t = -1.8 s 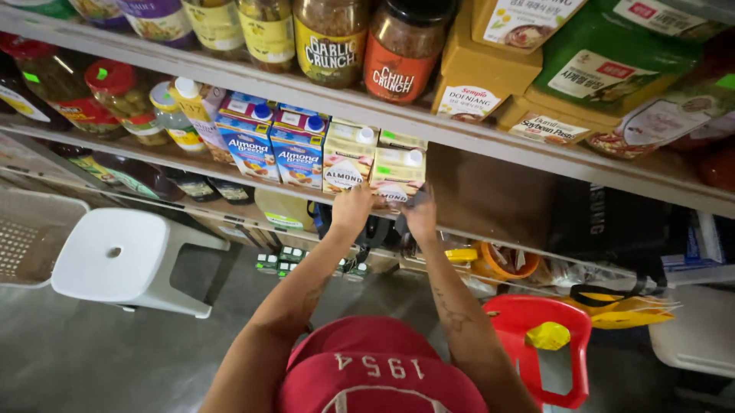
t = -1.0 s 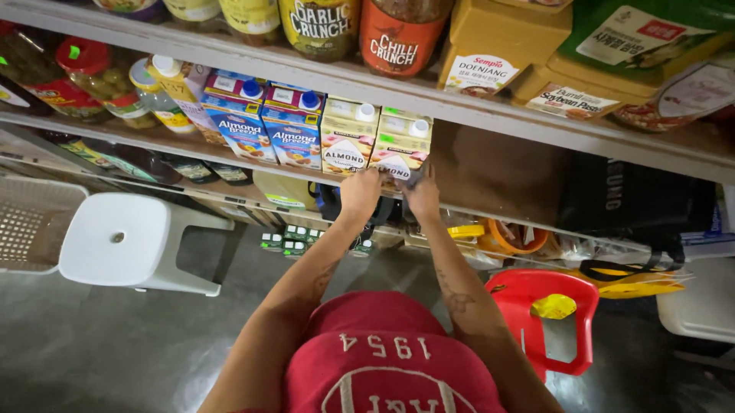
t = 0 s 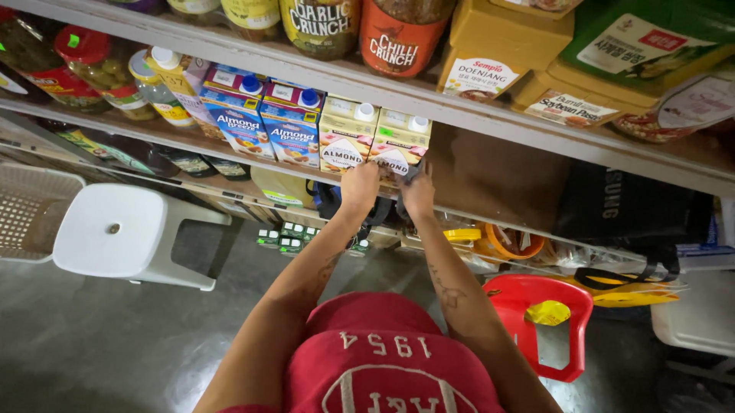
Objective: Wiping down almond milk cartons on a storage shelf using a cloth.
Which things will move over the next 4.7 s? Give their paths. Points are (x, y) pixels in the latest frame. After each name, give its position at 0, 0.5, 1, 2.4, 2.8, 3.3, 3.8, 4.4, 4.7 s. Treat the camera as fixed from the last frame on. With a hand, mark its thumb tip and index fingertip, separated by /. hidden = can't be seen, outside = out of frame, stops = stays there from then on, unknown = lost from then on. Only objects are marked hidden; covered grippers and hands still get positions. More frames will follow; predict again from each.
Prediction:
dark gray cloth: (412, 174) (435, 145) hidden (425, 177) (423, 201) (319, 331) (298, 239) (303, 268) (284, 293)
green and tan organic milk carton: (289, 245) (289, 245) (289, 245) (289, 245) (289, 245) (289, 245) (286, 243) (296, 270) (260, 309)
left hand: (373, 175)/(371, 180) (395, 176)/(394, 180) (388, 172)/(392, 173) (366, 171)/(360, 172) (349, 211)/(354, 202) (310, 341)/(309, 336) (291, 273)/(283, 261) (285, 306)/(270, 287) (263, 307)/(252, 295)
right hand: (393, 174)/(422, 154) (430, 125)/(417, 136) (420, 96)/(414, 102) (409, 196)/(411, 190) (402, 198)/(421, 190) (311, 337)/(318, 334) (301, 252)/(303, 239) (311, 276)/(301, 259) (288, 305)/(277, 280)

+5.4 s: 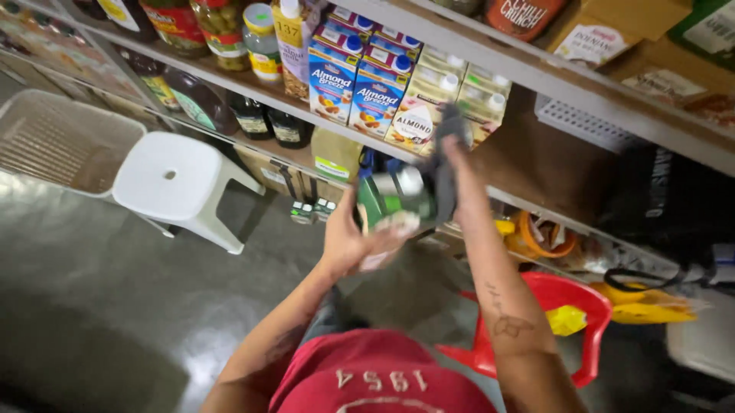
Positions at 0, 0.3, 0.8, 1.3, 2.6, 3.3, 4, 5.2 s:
dark gray cloth: (446, 161) (426, 229) (456, 254) (495, 185) (476, 260) (513, 177) (506, 201) (482, 222)
green and tan organic milk carton: (393, 212) (402, 195) (447, 203) (452, 167) (495, 193) (478, 182) (475, 176) (501, 190)
left hand: (394, 231)/(370, 189) (405, 178)/(381, 150) (447, 188)/(435, 151) (453, 184)/(440, 187) (469, 157)/(465, 122) (466, 175)/(452, 151) (486, 166)/(434, 122) (504, 191)/(477, 150)
right hand: (433, 135)/(438, 147) (439, 171)/(420, 174) (477, 192)/(461, 189) (484, 217)/(492, 177) (500, 177)/(484, 174) (510, 153)/(501, 145) (525, 165)/(513, 169) (495, 179)/(478, 175)

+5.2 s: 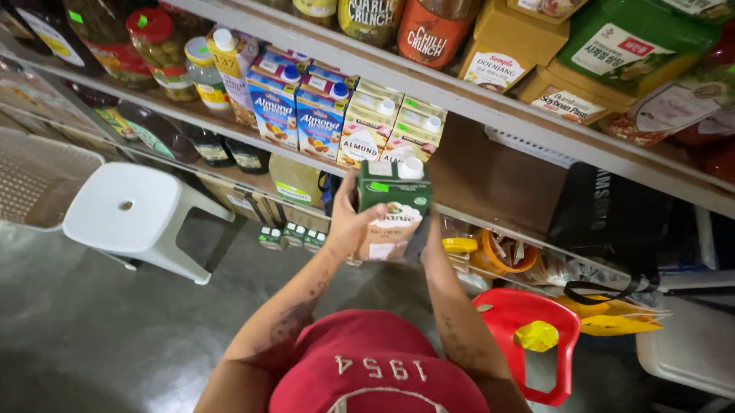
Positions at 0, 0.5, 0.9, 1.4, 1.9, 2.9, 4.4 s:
dark gray cloth: (418, 241) (420, 259) (408, 232) (373, 215) (401, 230) (388, 207) (449, 230)
green and tan organic milk carton: (392, 210) (394, 210) (375, 191) (352, 183) (365, 186) (346, 177) (417, 207)
left hand: (398, 211)/(380, 175) (387, 216)/(384, 168) (396, 208)/(365, 155) (346, 194)/(353, 193) (383, 206)/(326, 139) (359, 179)/(326, 154) (401, 173)/(410, 180)
right hand: (425, 200)/(412, 197) (421, 201)/(401, 198) (409, 199)/(416, 195) (365, 221)/(389, 173) (408, 200)/(384, 192) (399, 178)/(398, 162) (442, 224)/(462, 194)

